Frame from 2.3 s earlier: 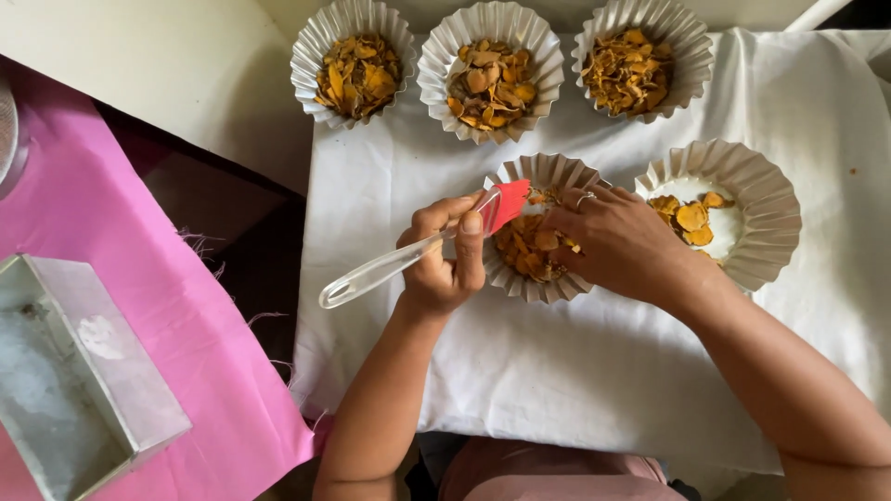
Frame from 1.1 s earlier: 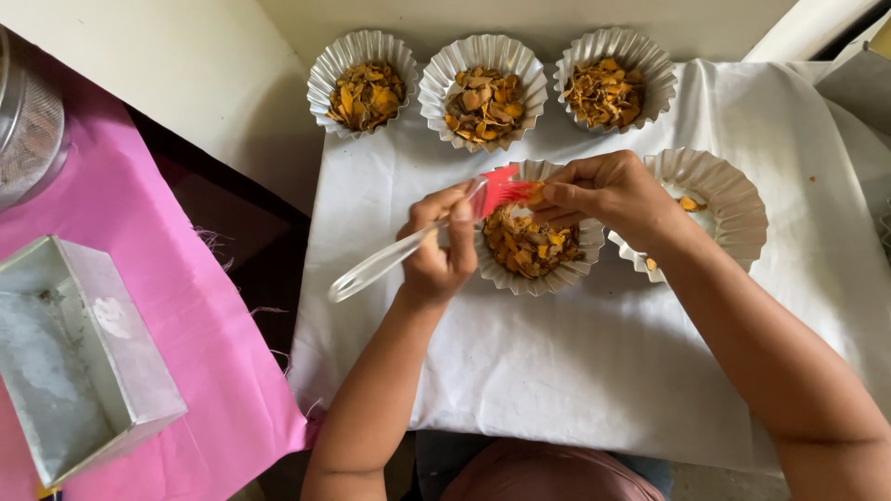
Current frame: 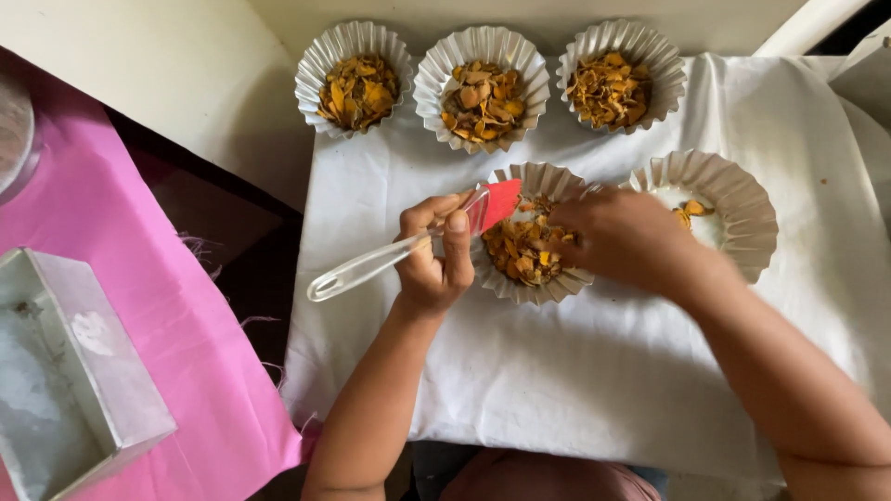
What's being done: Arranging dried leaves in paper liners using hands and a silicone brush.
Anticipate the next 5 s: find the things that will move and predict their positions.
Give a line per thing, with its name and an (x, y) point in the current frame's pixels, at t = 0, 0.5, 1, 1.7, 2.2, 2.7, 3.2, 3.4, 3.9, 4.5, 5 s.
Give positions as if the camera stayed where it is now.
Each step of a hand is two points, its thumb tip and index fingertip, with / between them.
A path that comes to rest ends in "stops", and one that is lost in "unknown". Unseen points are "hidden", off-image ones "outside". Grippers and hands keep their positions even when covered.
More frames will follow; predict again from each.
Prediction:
red silicone brush with clear handle: (419, 239) (426, 247) (449, 231) (427, 224) (405, 224) (403, 226) (428, 272) (429, 257) (418, 256) (420, 256) (433, 273)
left hand: (461, 221)/(456, 202) (469, 223)/(466, 208) (476, 218)/(478, 211) (464, 209)/(460, 200) (442, 204)/(440, 195) (440, 205)/(440, 197) (476, 247)/(474, 239) (470, 236)/(466, 227) (457, 235)/(445, 221) (459, 232)/(455, 219) (480, 250)/(476, 236)
right hand: (550, 245)/(550, 224) (548, 238)/(541, 225) (554, 222)/(543, 210) (599, 209)/(590, 192) (557, 227)/(556, 206) (533, 222)/(530, 217) (560, 209)/(551, 201) (571, 220)/(563, 209) (670, 218)/(674, 202) (546, 241)/(550, 238) (558, 211)/(553, 210)

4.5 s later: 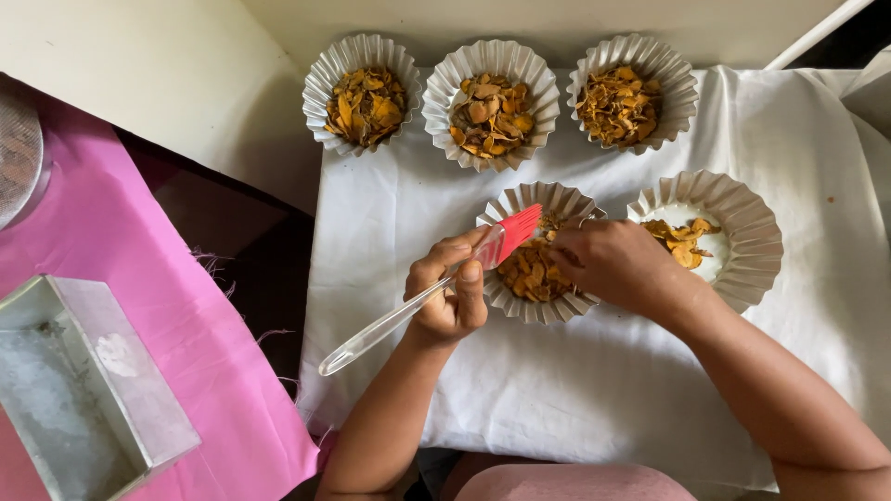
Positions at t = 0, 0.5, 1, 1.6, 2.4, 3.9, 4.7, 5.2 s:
red silicone brush with clear handle: (434, 287) (447, 303) (458, 298) (444, 295) (461, 272) (442, 276) (439, 275) (449, 273)
left hand: (473, 264)/(469, 249) (493, 281)/(489, 266) (496, 278)/(489, 261) (483, 272)/(481, 257) (499, 256)/(495, 247) (482, 257)/(472, 240) (479, 254)/(476, 242) (486, 255)/(480, 244)
right hand: (555, 256)/(558, 251) (569, 235)/(564, 231) (706, 238)/(737, 252) (559, 269)/(562, 271) (565, 232)/(559, 227) (616, 227)/(625, 209) (547, 268)/(552, 251) (572, 223)/(568, 211)

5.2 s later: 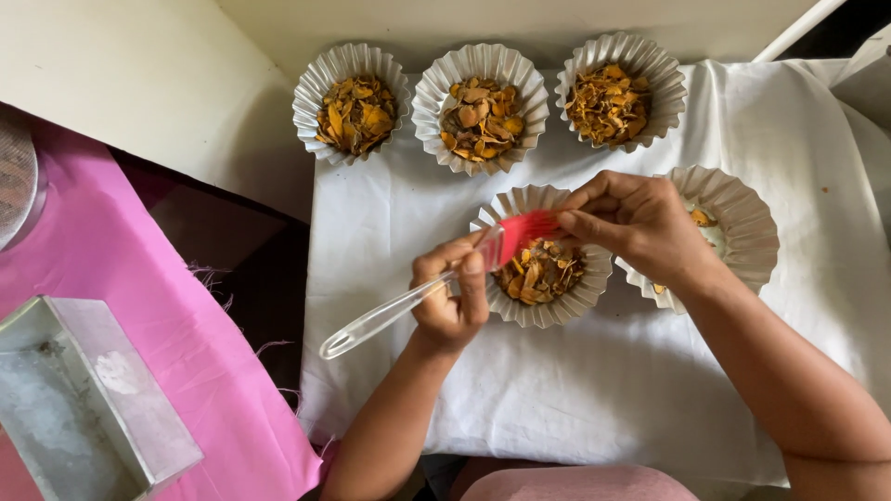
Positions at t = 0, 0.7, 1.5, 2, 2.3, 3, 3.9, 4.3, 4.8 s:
red silicone brush with clear handle: (443, 280) (430, 281) (423, 283) (433, 283) (443, 294) (491, 316) (425, 296) stops
left hand: (479, 260)/(473, 250) (472, 260)/(461, 248) (463, 257)/(459, 242) (474, 260)/(468, 245) (488, 269)/(478, 255) (522, 292)/(519, 277) (463, 270)/(458, 253) (465, 269)/(460, 254) (467, 280)/(463, 261)
right hand: (565, 225)/(561, 214) (592, 231)/(594, 214) (529, 296)/(533, 273) (547, 268)/(547, 260) (555, 231)/(544, 224) (560, 210)/(546, 203) (574, 249)/(580, 236) (528, 266)/(531, 259) (563, 244)/(558, 232)

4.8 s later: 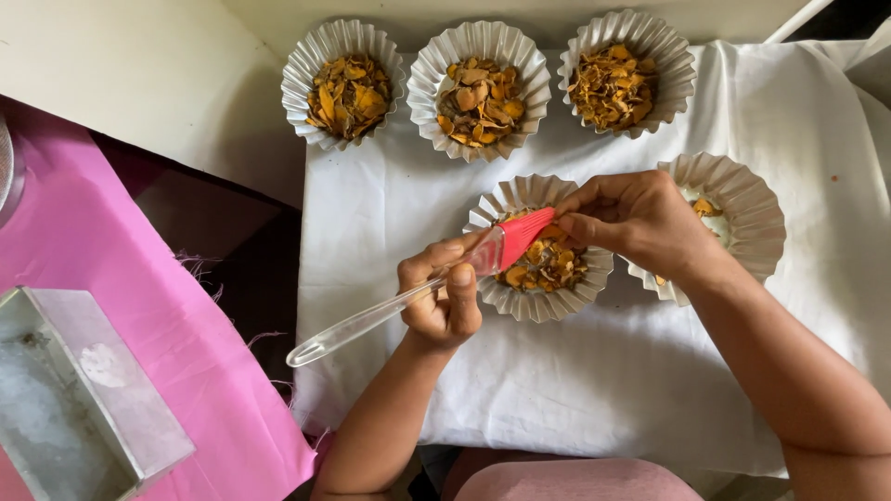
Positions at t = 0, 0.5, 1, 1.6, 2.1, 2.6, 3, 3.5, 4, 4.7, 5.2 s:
red silicone brush with clear handle: (427, 285) (398, 274) (412, 268) (411, 272) (415, 280) (443, 301) (431, 282) (439, 282) (442, 292) (439, 283) (443, 278)
long dried orange leaf: (523, 214) (550, 215) (659, 212) hidden hidden hidden hidden hidden hidden hidden hidden
dried orange leaf piece: hidden hidden hidden hidden hidden (544, 208) (654, 214) hidden hidden hidden hidden
left hand: (465, 268)/(461, 248) (447, 251)/(442, 235) (454, 245)/(442, 228) (453, 243)/(448, 226) (458, 251)/(452, 236) (483, 272)/(482, 255) (468, 253)/(456, 235) (478, 252)/(472, 238) (487, 267)/(483, 254) (483, 256)/(475, 239) (482, 256)/(471, 238)
right hand: (564, 230)/(559, 218) (575, 219)/(572, 206) (679, 213)/(675, 198) (516, 273)/(527, 250) (541, 245)/(538, 236) (559, 220)/(548, 205) (673, 220)/(660, 223) (571, 241)/(574, 223) (563, 243)/(561, 233) (650, 232)/(654, 228) (574, 251)/(563, 219)

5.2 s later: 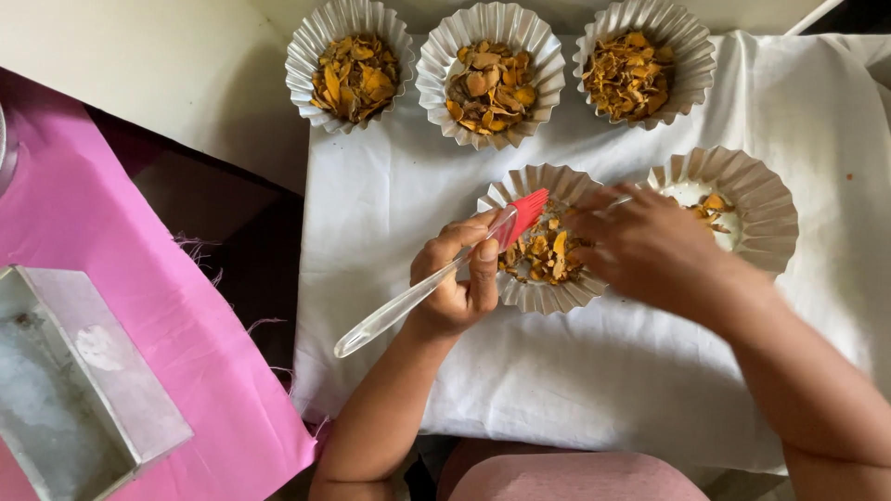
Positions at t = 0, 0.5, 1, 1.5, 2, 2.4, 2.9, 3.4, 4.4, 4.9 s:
red silicone brush with clear handle: (447, 270) (444, 281) (469, 279) (452, 271) (449, 273) (463, 286) (461, 269) (391, 290) (371, 277) (397, 273)
left hand: (488, 248)/(477, 230) (493, 258)/(487, 243) (504, 254)/(494, 237) (493, 245)/(481, 224) (490, 242)/(486, 229) (514, 260)/(504, 245) (497, 252)/(488, 232) (413, 269)/(400, 248) (391, 257)/(383, 235) (428, 257)/(421, 232)
right hand: (580, 246)/(569, 212) (563, 230)/(568, 222) (569, 223)/(555, 202) (651, 228)/(660, 208) (544, 266)/(566, 264) (574, 226)/(564, 205) (632, 212)/(624, 197) (646, 227)/(649, 208) (513, 264)/(513, 228) (540, 254)/(543, 232)

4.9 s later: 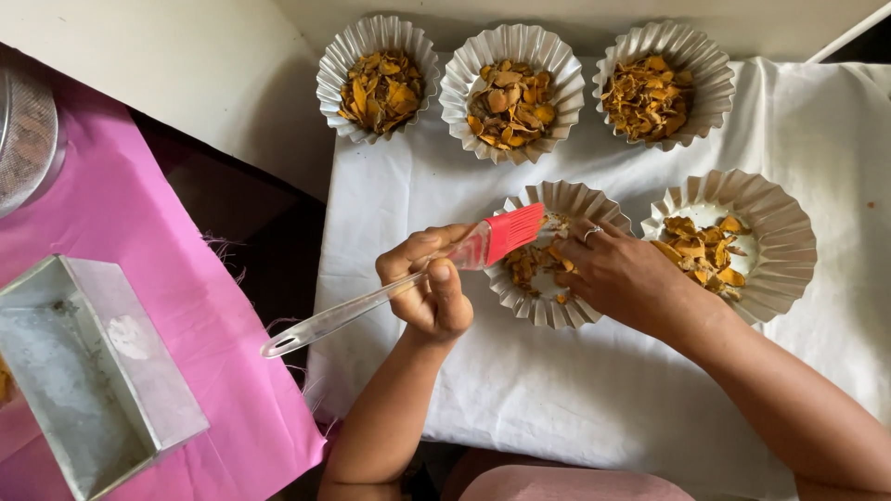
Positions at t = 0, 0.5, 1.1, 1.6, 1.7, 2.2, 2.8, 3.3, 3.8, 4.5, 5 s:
red silicone brush with clear handle: (412, 278) (445, 286) (466, 268) (439, 267) (430, 271) (419, 269) (443, 275) (454, 270) (444, 263) (446, 265) (451, 283)
left hand: (443, 264)/(437, 239) (486, 273)/(481, 249) (507, 256)/(502, 235) (482, 251)/(472, 231) (473, 250)/(462, 232) (459, 244)/(455, 227) (484, 258)/(482, 239) (501, 250)/(496, 236) (486, 247)/(476, 225) (491, 245)/(487, 229) (497, 266)/(494, 243)
right hand: (552, 267)/(555, 246) (579, 252)/(565, 232) (600, 239)/(586, 213) (690, 246)/(700, 240) (638, 244)/(648, 219) (539, 266)/(533, 250) (573, 251)/(565, 232) (606, 238)/(594, 217) (686, 235)/(695, 204) (570, 271)/(577, 265) (577, 243)/(569, 230)

